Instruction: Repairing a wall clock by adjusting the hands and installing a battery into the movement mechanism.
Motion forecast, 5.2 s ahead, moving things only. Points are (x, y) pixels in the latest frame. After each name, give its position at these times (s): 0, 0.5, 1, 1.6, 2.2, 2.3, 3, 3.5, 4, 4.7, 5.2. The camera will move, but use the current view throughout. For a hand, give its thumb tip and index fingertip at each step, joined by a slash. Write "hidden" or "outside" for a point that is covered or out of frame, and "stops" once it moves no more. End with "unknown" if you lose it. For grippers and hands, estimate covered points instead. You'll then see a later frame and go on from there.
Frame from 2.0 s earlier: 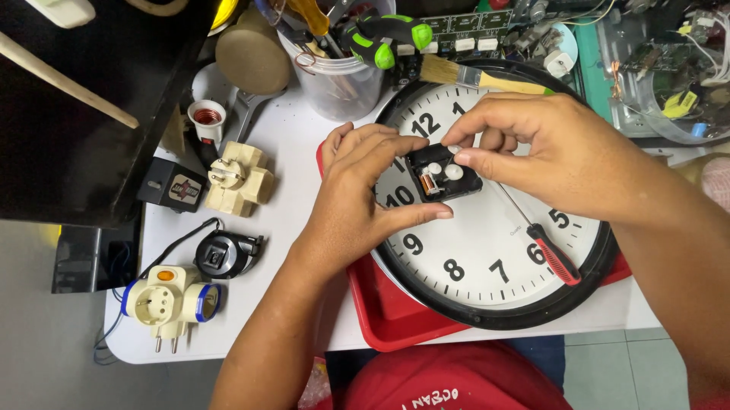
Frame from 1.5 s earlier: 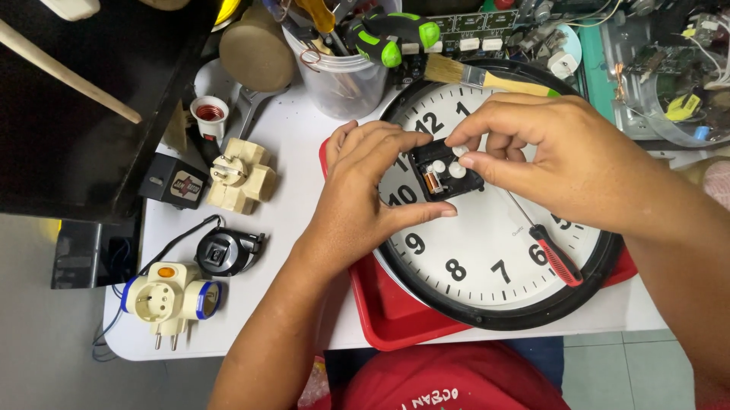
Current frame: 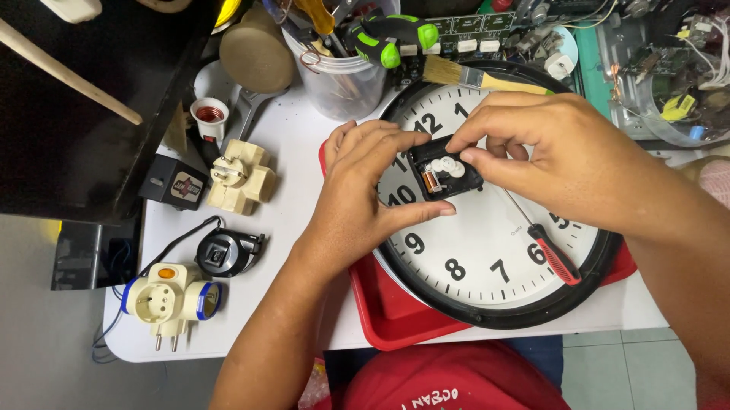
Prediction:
right hand: (466, 157)/(452, 159) (450, 168)/(445, 168) (470, 145)/(464, 147) (452, 168)/(438, 155) (441, 165)/(436, 167) (439, 161)/(435, 164) (455, 168)/(444, 167) (443, 175)/(445, 171) stops

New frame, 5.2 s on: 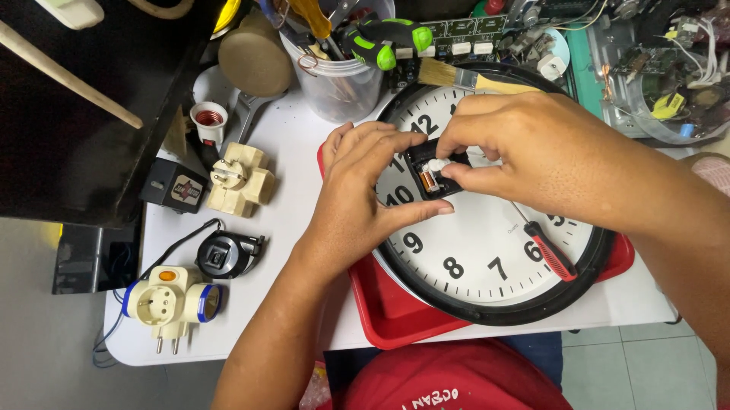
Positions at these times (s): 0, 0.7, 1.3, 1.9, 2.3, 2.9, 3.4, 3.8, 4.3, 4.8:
left hand: (449, 214)/(425, 140) (448, 214)/(424, 141) (450, 214)/(424, 139) (448, 203)/(425, 141) (436, 187)/(422, 135) (434, 183)/(423, 134) (433, 183)/(422, 132) (433, 186)/(422, 133) (445, 205)/(424, 130) (446, 203)/(427, 126)
right hand: (443, 173)/(447, 166) (449, 167)/(450, 162) (447, 174)/(445, 170) (477, 133)/(458, 132) (478, 148)/(454, 148) (474, 156)/(450, 147) (476, 159)/(451, 143) (477, 160)/(449, 148) (470, 172)/(454, 151) (476, 171)/(464, 138)

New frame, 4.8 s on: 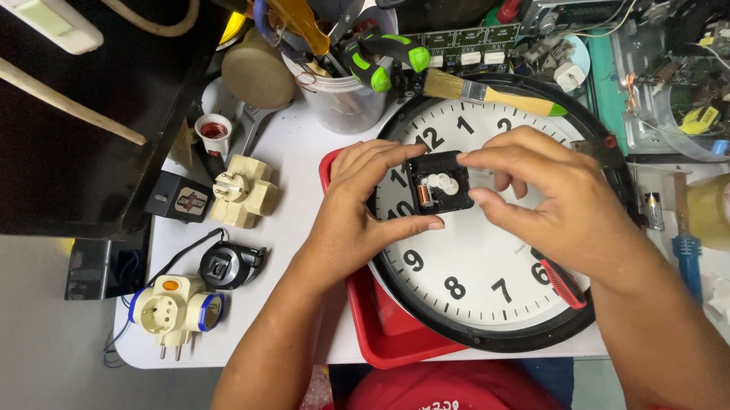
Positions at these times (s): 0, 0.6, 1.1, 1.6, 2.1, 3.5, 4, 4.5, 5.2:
black clock movement mechanism: (439, 183) (429, 186) (402, 204) (374, 189) (364, 169) (416, 226) stops
small white plastic gear: (441, 180) (430, 183) (402, 199) (374, 185) (364, 169) (416, 228) stops
Energizer AA battery: (654, 211) (654, 211) (654, 211) (654, 211) (654, 211) (500, 217) (502, 207) (498, 192) (478, 222)
left hand: (441, 229)/(422, 150) (430, 222)/(415, 157) (367, 208)/(413, 137) (320, 178)/(395, 150) (325, 142)/(398, 143) (368, 201)/(441, 188) (368, 199)/(438, 188) (368, 198)/(437, 187) (374, 198)/(437, 177)
right hand: (474, 196)/(461, 162) (653, 143)/(636, 124) (694, 183)/(671, 166) (710, 183)/(690, 169) outside (510, 225)/(501, 203) (525, 179)/(514, 178) (505, 207)/(518, 191) (477, 238)/(492, 214)

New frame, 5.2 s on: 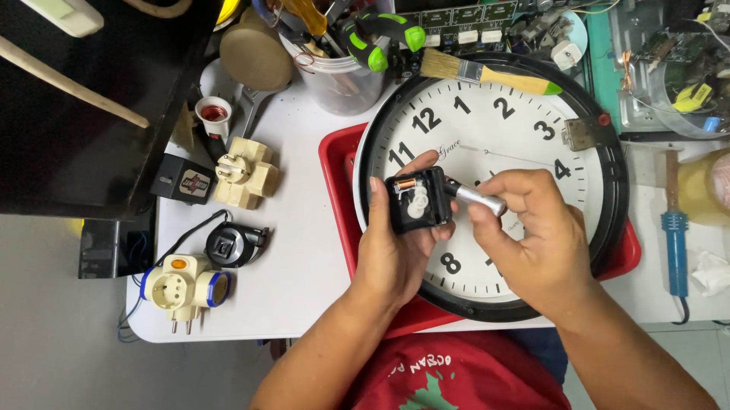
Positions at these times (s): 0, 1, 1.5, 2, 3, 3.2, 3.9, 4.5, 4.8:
Energizer AA battery: (474, 198) (437, 203) stops
right hand: (474, 214)/(488, 190) (442, 236)/(456, 195) (444, 224)/(440, 210) stops

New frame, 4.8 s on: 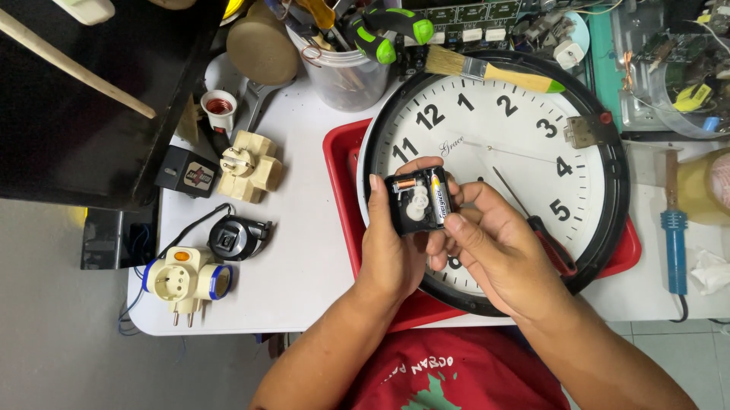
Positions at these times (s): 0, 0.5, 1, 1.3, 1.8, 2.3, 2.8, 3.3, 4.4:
black clock movement mechanism: (417, 200) (418, 200) (418, 192) (455, 174) (538, 99) (586, 67) (646, 56) (618, 89) (579, 92)
small white plastic gear: (419, 202) (419, 202) (418, 193) (456, 174) (537, 95) (590, 60) (654, 48) (621, 87) (581, 91)
Energizer AA battery: (439, 197) (439, 197) (439, 191) (479, 172) (573, 94) (636, 63) (698, 49) (661, 85) (618, 91)
left hand: (373, 176)/(440, 164) (374, 175)/(441, 164) (374, 166)/(439, 155) (411, 140)/(475, 132) (483, 48)/(575, 68) (495, 12)/(590, 34) (585, 117)/(602, 92) (592, 137)/(598, 97) (569, 128)/(589, 72)
right hand: (452, 219)/(445, 203) (451, 219)/(444, 202) (478, 217)/(495, 167) (479, 226)/(463, 127) (574, 137)/(539, 47) (637, 99)/(572, 23) (720, 89)/(621, 17) (653, 141)/(612, 34) (596, 149)/(583, 34)

